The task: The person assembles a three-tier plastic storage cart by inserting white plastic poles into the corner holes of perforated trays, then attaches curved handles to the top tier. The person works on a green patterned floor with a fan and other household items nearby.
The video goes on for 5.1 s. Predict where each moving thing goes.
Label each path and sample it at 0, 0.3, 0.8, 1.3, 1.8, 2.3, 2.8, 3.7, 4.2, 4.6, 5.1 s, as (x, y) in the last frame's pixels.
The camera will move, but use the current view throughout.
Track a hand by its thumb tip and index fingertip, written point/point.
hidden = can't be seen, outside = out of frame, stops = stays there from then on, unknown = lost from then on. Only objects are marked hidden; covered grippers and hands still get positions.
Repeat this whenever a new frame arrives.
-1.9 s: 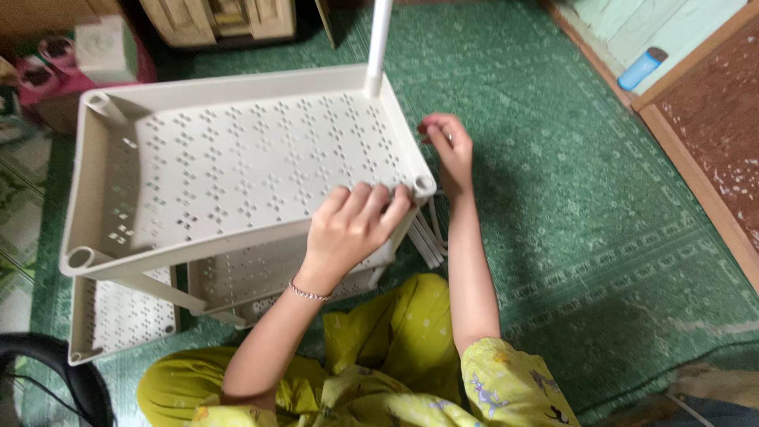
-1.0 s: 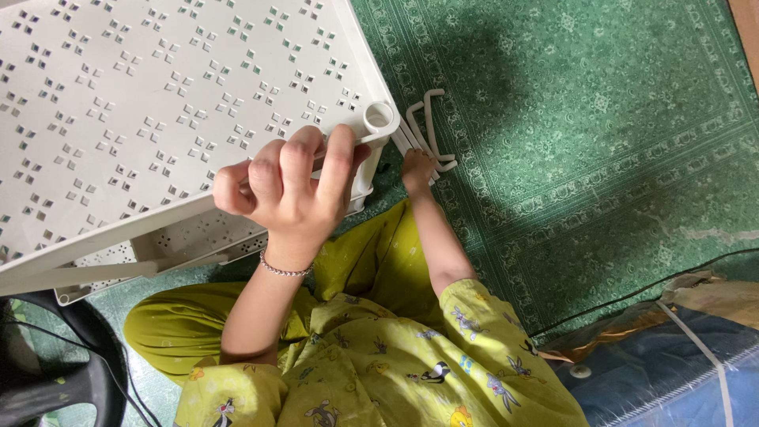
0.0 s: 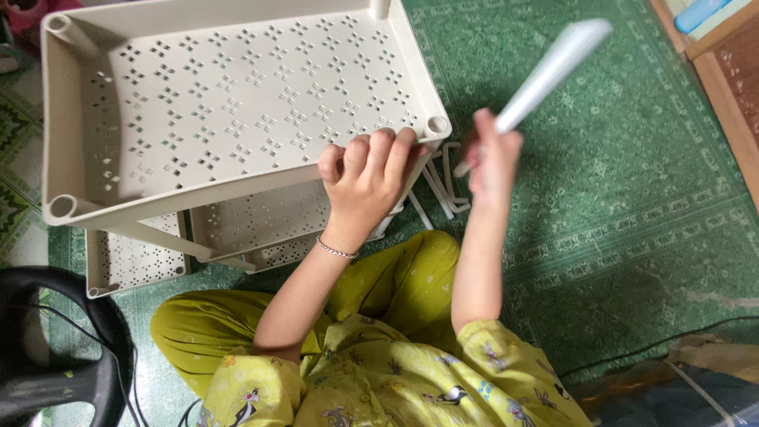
white tiered plastic cart: (243, 125) (241, 129) (236, 124) (232, 117) (254, 115) (260, 128) (269, 151) (290, 146) (271, 149) (251, 150) (251, 150)
white plastic pole: (534, 93) (634, 60) (495, 13) (486, 31) (501, 16) (482, 53) (407, 51) stops
white plastic pole: (420, 211) (420, 211) (420, 211) (420, 211) (420, 211) (420, 211) (420, 211) (420, 211) (438, 166) (493, 197) hidden
left hand: (420, 140)/(404, 130) (421, 143)/(404, 134) (419, 140)/(402, 133) (419, 139)/(400, 137) (420, 131)/(404, 129) (420, 125)/(403, 122) (413, 140)/(405, 128) (404, 195)/(390, 182) (408, 196)/(389, 182) (332, 207)/(308, 224) (71, 176)/(61, 163)
right hand: (482, 120)/(480, 144) (565, 43)/(540, 112) (446, 20)/(474, 74) (434, 42)/(452, 94) (451, 1)/(466, 56) (468, 30)/(454, 36) (462, 124)/(455, 124) (415, 210)/(422, 197) (427, 191)/(434, 188) (453, 183)/(464, 201) (325, 186)/(350, 206)

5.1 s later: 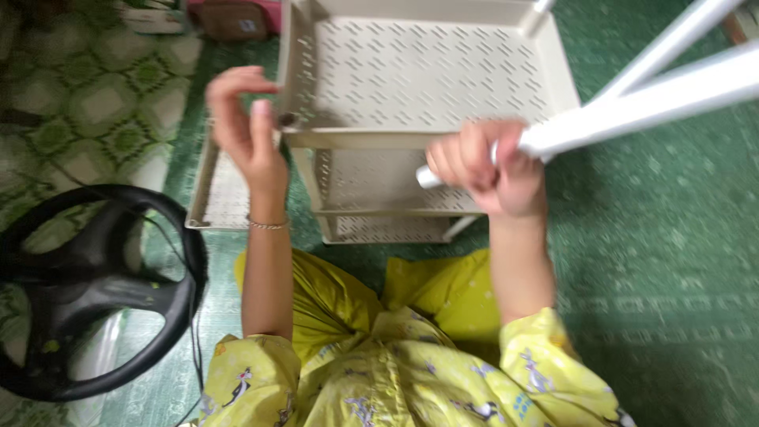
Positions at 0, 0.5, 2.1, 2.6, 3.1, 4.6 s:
white tiered plastic cart: (415, 107) (385, 112) (383, 100) (369, 112) (383, 99) (414, 109)
left hand: (265, 102)/(264, 90) (284, 102)/(289, 123) (282, 101)/(284, 115) (273, 93)/(282, 111) (255, 83)/(279, 104) (479, 230)/(489, 221)
right hand: (506, 144)/(495, 178) outside unknown

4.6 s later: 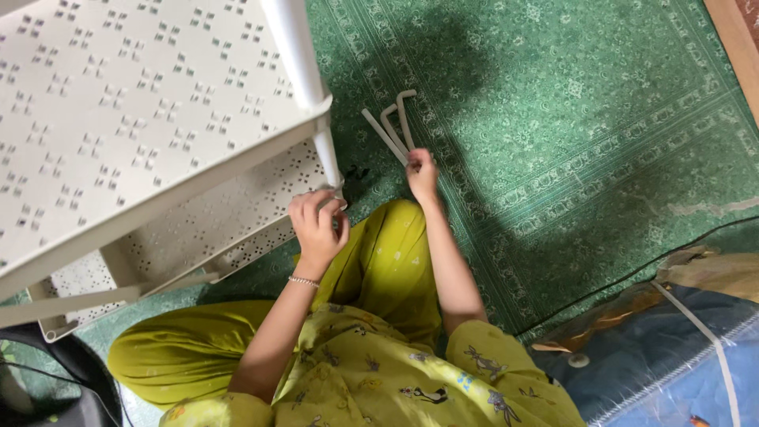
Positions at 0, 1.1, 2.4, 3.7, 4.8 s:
white tiered plastic cart: (154, 154) (154, 154) (154, 154) (137, 107) (105, 191)
white plastic pole: (387, 139) (386, 137) outside outside outside
left hand: (340, 210)/(340, 201) (337, 202)/(338, 199) outside (6, 251)/(15, 207) outside
right hand: (410, 157)/(410, 148) (400, 164)/(407, 155) outside/(15, 277) outside outside

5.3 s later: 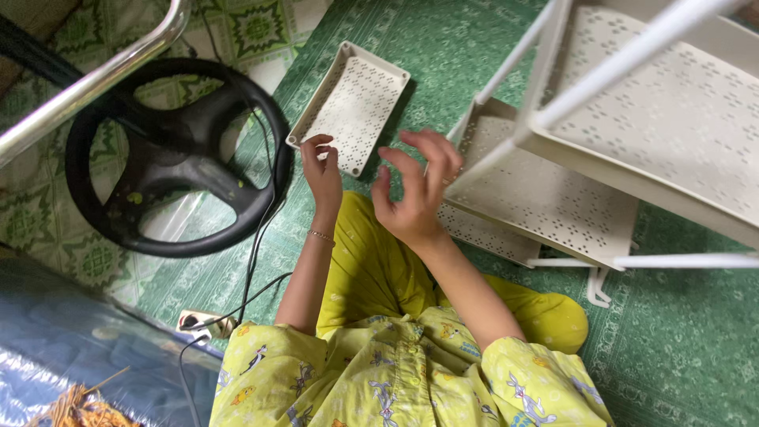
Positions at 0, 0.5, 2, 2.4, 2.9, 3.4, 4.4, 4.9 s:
white tiered plastic cart: (593, 166) (593, 166) (593, 166) (593, 166) (593, 166) (710, 172) (595, 133) (603, 129)
white perforated plastic tray: (350, 109) (356, 111) (326, 29) outside outside outside outside outside
left hand: (334, 150)/(330, 142) (347, 174)/(333, 177) (278, 156)/(248, 137) (202, 160)/(160, 107) (236, 254)/(229, 133) outside (675, 115)/(710, 106) (678, 110)/(711, 99)
right hand: (386, 168)/(387, 153) (383, 180)/(381, 169) (362, 158)/(357, 141) (365, 152)/(350, 146) (426, 150)/(425, 169) (732, 190)/outside outside outside

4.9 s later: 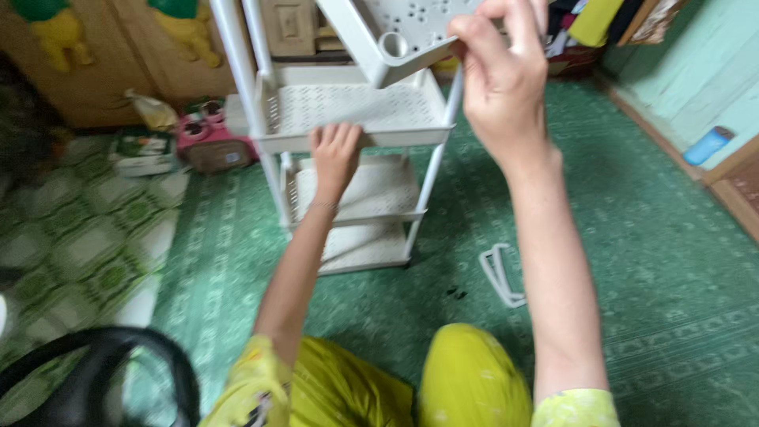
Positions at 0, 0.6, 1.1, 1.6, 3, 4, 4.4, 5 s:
white tiered plastic cart: (356, 172) (345, 163) (346, 175) (338, 172) (344, 186) (338, 172) (343, 166) (343, 164)
white plastic pole: (455, 93) (455, 93) (444, 111) (457, 97) (459, 117) (458, 106) (463, 96) (465, 90)
white perforated plastic tray: (415, 21) outside outside (325, 6) (364, 19) outside (358, 5) (357, 4)
left hand: (356, 141)/(357, 128) (413, 140)/(385, 121) (462, 124)/(465, 115) (463, 91)/(472, 106) (463, 107)/(475, 120) (463, 106)/(471, 102) (468, 97)/(477, 95) (467, 94)/(477, 95)
right hand: (469, 41)/(457, 33) outside (293, 41)/(284, 38) (280, 27)/(269, 17) (262, 53)/(243, 46) (457, 39)/(456, 5) (479, 50)/(479, 37) (479, 40)/(482, 33)

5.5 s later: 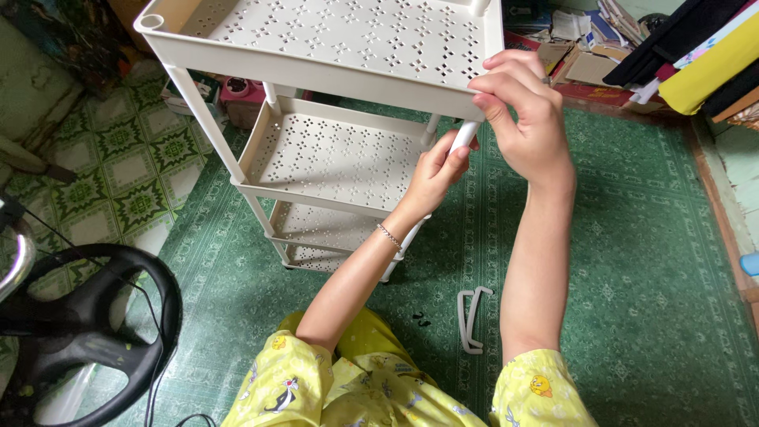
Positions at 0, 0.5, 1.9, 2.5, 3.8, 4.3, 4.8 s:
white tiered plastic cart: (338, 176) (336, 173) (340, 181) (345, 188) (327, 205) (323, 207) (343, 186)
white plastic pole: (458, 145) (459, 141) (459, 145) (451, 128) stops
white plastic pole: (206, 123) (206, 123) (206, 123) (195, 120) (249, 170) (250, 172) (251, 182)
left hand: (465, 148)/(475, 147) (464, 147)/(477, 146) (480, 142)/(473, 134) (231, 119)/(181, 104) (270, 148)/(195, 106) (278, 156)/(205, 113) (277, 155)/(211, 119)
right hand: (469, 95)/(476, 88) (469, 94)/(474, 86) (459, 107)/(463, 105) (455, 123)/(453, 91) (226, 125)/(214, 110) (231, 143)/(222, 134) (231, 159)/(234, 144)

